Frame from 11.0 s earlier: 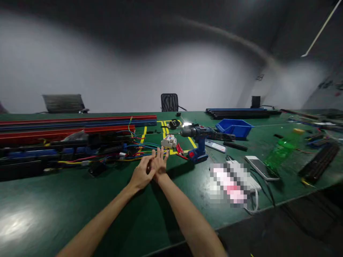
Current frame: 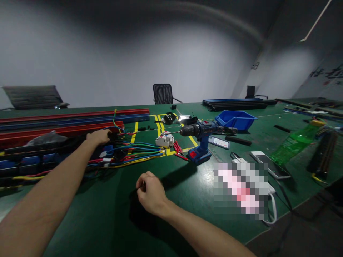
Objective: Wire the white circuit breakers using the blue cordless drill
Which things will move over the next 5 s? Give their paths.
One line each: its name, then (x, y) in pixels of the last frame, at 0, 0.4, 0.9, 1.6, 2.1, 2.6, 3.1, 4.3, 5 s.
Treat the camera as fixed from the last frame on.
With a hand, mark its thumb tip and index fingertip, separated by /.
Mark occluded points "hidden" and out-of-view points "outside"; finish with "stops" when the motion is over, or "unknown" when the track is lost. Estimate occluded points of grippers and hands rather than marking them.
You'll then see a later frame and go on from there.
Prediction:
long black power strip with colored wires: (74, 142) (71, 137) (70, 130) (102, 148) (110, 150) (109, 148) (56, 159) (48, 209) (66, 202)
right hand: (143, 189)/(138, 188) (143, 188)/(138, 188) (143, 185)/(139, 182) (150, 162)/(151, 155) (153, 161)/(157, 154) (157, 159)/(158, 153) (148, 165)/(141, 159) (142, 172)/(137, 172) (143, 170)/(139, 172)

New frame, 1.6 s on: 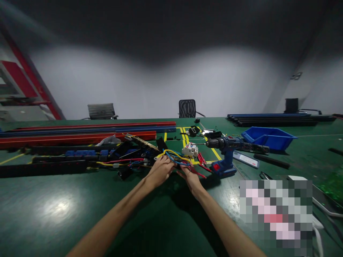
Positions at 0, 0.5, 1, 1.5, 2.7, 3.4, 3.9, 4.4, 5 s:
long black power strip with colored wires: (150, 150) (153, 152) (154, 150) (131, 153) (122, 183) (125, 184) (127, 179) (123, 179) (121, 179)
left hand: (173, 169)/(177, 167) (166, 159)/(167, 159) (175, 158)/(171, 157) (163, 164)/(156, 161) (109, 176)/(105, 168) (127, 159)/(124, 156) (126, 157)/(122, 155) (122, 163)/(123, 167) (121, 163)/(121, 168)
right hand: (181, 165)/(181, 161) (182, 166)/(185, 161) (186, 164)/(186, 160) (181, 166)/(175, 162) (174, 172)/(170, 172) (174, 172)/(170, 173) (173, 165)/(168, 170) (168, 171)/(167, 176) (185, 177)/(186, 178)

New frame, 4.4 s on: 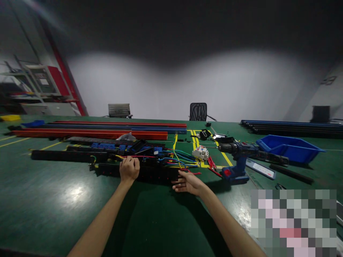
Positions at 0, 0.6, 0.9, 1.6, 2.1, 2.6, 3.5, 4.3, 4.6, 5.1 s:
white circuit breaker: (199, 154) (199, 154) (199, 154) (199, 154) (199, 154) (199, 155) (197, 151) (202, 172) stops
left hand: (137, 158)/(138, 162) (137, 158)/(136, 162) (135, 158)/(135, 162) (176, 179)/(178, 176) (193, 178)/(194, 173) (193, 181)/(197, 172) (189, 177)/(194, 171) (189, 177)/(194, 174) stops
right hand: (179, 170)/(177, 175) (195, 178)/(196, 179) (194, 175)/(198, 178) (197, 178)/(197, 176) (196, 177)/(197, 176) (201, 164)/(198, 157) (200, 152)/(197, 148) (207, 165)/(204, 166) stops

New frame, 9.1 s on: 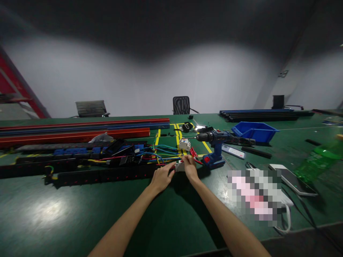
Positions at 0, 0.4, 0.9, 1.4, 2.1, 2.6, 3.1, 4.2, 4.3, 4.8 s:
right hand: (184, 157)/(183, 159) (184, 157)/(183, 159) (183, 157)/(182, 160) (179, 159)/(179, 161) (178, 159)/(178, 161) (177, 160)/(177, 162) stops

